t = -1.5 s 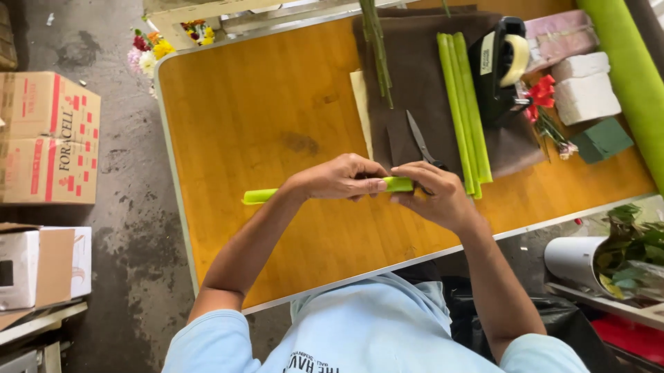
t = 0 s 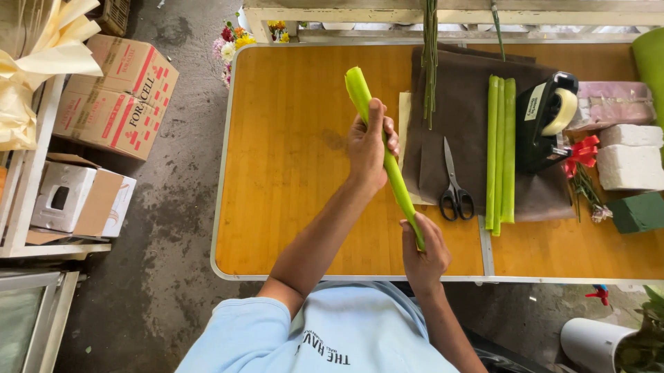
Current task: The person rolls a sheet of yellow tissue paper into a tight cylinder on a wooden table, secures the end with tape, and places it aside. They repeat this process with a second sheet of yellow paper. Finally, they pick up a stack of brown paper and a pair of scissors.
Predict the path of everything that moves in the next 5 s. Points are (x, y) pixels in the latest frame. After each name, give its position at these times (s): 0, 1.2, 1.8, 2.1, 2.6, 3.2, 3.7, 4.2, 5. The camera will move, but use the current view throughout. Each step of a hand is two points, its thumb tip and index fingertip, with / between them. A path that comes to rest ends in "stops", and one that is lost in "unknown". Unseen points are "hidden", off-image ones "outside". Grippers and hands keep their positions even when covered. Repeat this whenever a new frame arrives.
rolled yellow-green paper tube: (386, 157) (447, 159) (465, 181) (472, 182) (462, 166) (461, 154) (471, 154) (479, 150) (488, 157)
strip of clear tape: hidden hidden hidden hidden hidden (576, 133) (569, 148) (564, 165) hidden
left hand: (372, 103)/(384, 111) (454, 121)/(468, 121) (485, 119)/(494, 126) (502, 125)/(504, 138) (531, 161)/(515, 169) (529, 160)/(512, 167) (537, 161)/(521, 168) (548, 160)/(531, 167) (562, 167)/(544, 176)
right hand: (406, 225)/(417, 212) (428, 214)/(444, 198) (448, 220)/(456, 206) (444, 221)/(461, 207) (585, 145)/(579, 145) (580, 138)/(574, 141) (571, 161)/(564, 169) (571, 173)/(585, 176) (563, 174)/(576, 169)

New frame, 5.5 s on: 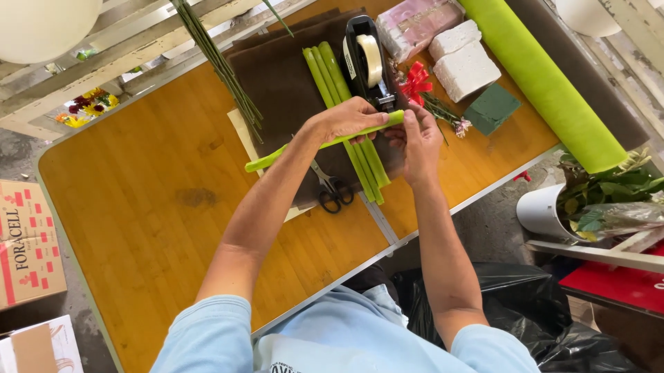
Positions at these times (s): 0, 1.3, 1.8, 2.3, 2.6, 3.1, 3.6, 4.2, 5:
rolled yellow-green paper tube: (327, 141) (298, 177) (267, 235) (223, 241) (233, 239) (234, 241) (238, 224) (287, 164) (329, 132)
left hand: (390, 120)/(383, 131) (368, 172)/(372, 162) (329, 243)/(337, 232) (276, 246)/(282, 235) (254, 217)/(269, 190) (234, 191)/(258, 171) (210, 163)/(225, 141) (206, 154)/(206, 130) (260, 167)/(239, 153)
right hand: (412, 112)/(412, 104) (394, 159)/(378, 148) (373, 219)/(351, 186) (281, 250)/(283, 223) (281, 226)/(295, 202) (255, 194)/(262, 178) (232, 220)/(237, 204) (311, 229)/(315, 209) (293, 201)/(299, 188)

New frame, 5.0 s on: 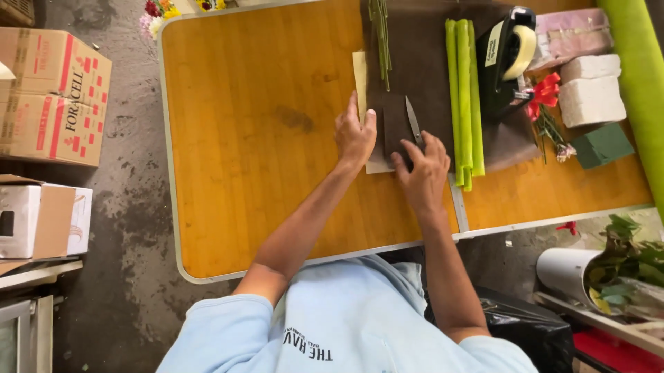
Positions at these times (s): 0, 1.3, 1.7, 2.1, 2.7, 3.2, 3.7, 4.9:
bunch of yellow-green paper rolls: (465, 102) (465, 102) (465, 102) (465, 102) (465, 102) (465, 102) (465, 102) (359, 100)
black-handled scissors: (418, 140) (416, 140) (423, 131) (439, 117) (352, 147) stops
black tape dispenser: (505, 64) (505, 64) (505, 64) (505, 64) (505, 64) (507, 63) (502, 65) (481, 75)
stack of brown paper sheets: (441, 85) (440, 85) (445, 83) (443, 84) (442, 87) (433, 89) (397, 94) (327, 103)
left hand: (374, 111)/(354, 92) (390, 95)/(377, 100) (400, 115)/(393, 115) (400, 114)/(393, 115) (396, 104)/(387, 112) (397, 105)/(391, 108) (361, 106)/(344, 113) (279, 137)/(278, 135)
right hand: (395, 154)/(403, 144) (431, 138)/(420, 128) (421, 133)/(421, 122) (436, 116)/(431, 104) (491, 97)/(520, 92) (500, 88)/(528, 83) (499, 96)/(528, 91) (365, 141)/(370, 116)

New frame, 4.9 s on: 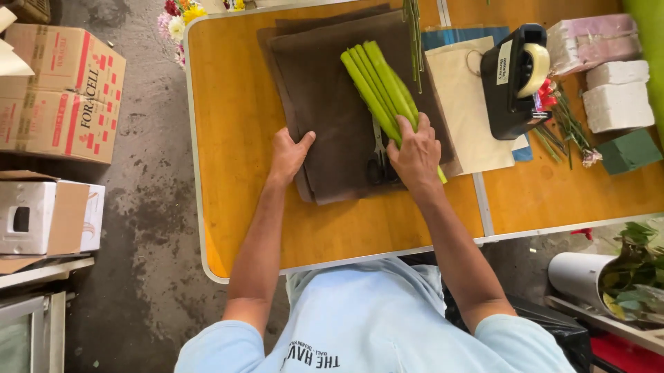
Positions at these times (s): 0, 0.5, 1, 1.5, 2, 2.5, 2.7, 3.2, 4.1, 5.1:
bunch of yellow-green paper rolls: (389, 102) (424, 113) (434, 129) (478, 116) (475, 95) (468, 106) stops
black-handled scissors: (380, 153) (380, 153) (380, 153) (380, 153) (380, 153) (380, 153) (378, 140) (461, 151) (525, 173) (525, 173)
stack of brown paper sheets: (353, 104) (353, 106) (348, 104) (353, 103) (353, 105) (351, 102) (353, 104) (350, 107) (336, 116) (311, 151)
left hand: (306, 137)/(304, 135) (305, 137)/(303, 134) (307, 135)/(305, 131) (304, 135)/(302, 134) (304, 135)/(301, 134) (305, 133)/(303, 131) (304, 134)/(304, 132) (308, 129)/(304, 126) (295, 142)/(285, 135) (297, 231)/(295, 227)
right hand: (393, 142)/(399, 117) (442, 152)/(442, 126) (448, 175)/(444, 147) (486, 171)/(491, 140) (462, 127)/(475, 109) (404, 138)/(408, 135) (363, 152)/(373, 132) (455, 158)/(460, 151) (386, 191)/(391, 159) (346, 245)/(349, 227)

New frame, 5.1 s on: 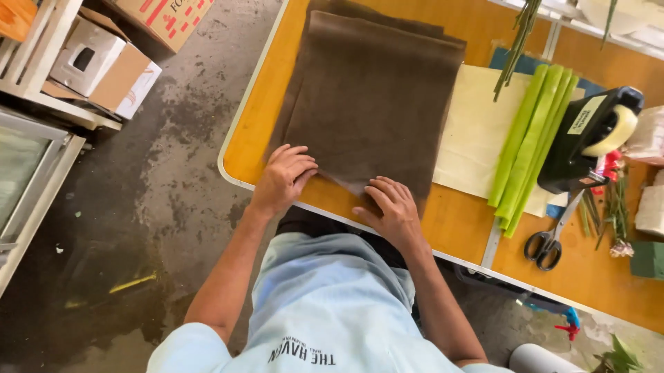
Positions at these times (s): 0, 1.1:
single brown paper sheet: (376, 108) (417, 107)
left hand: (317, 172)/(317, 168) (342, 149)/(354, 146)
right hand: (355, 206)/(366, 191) (451, 216)/(450, 209)

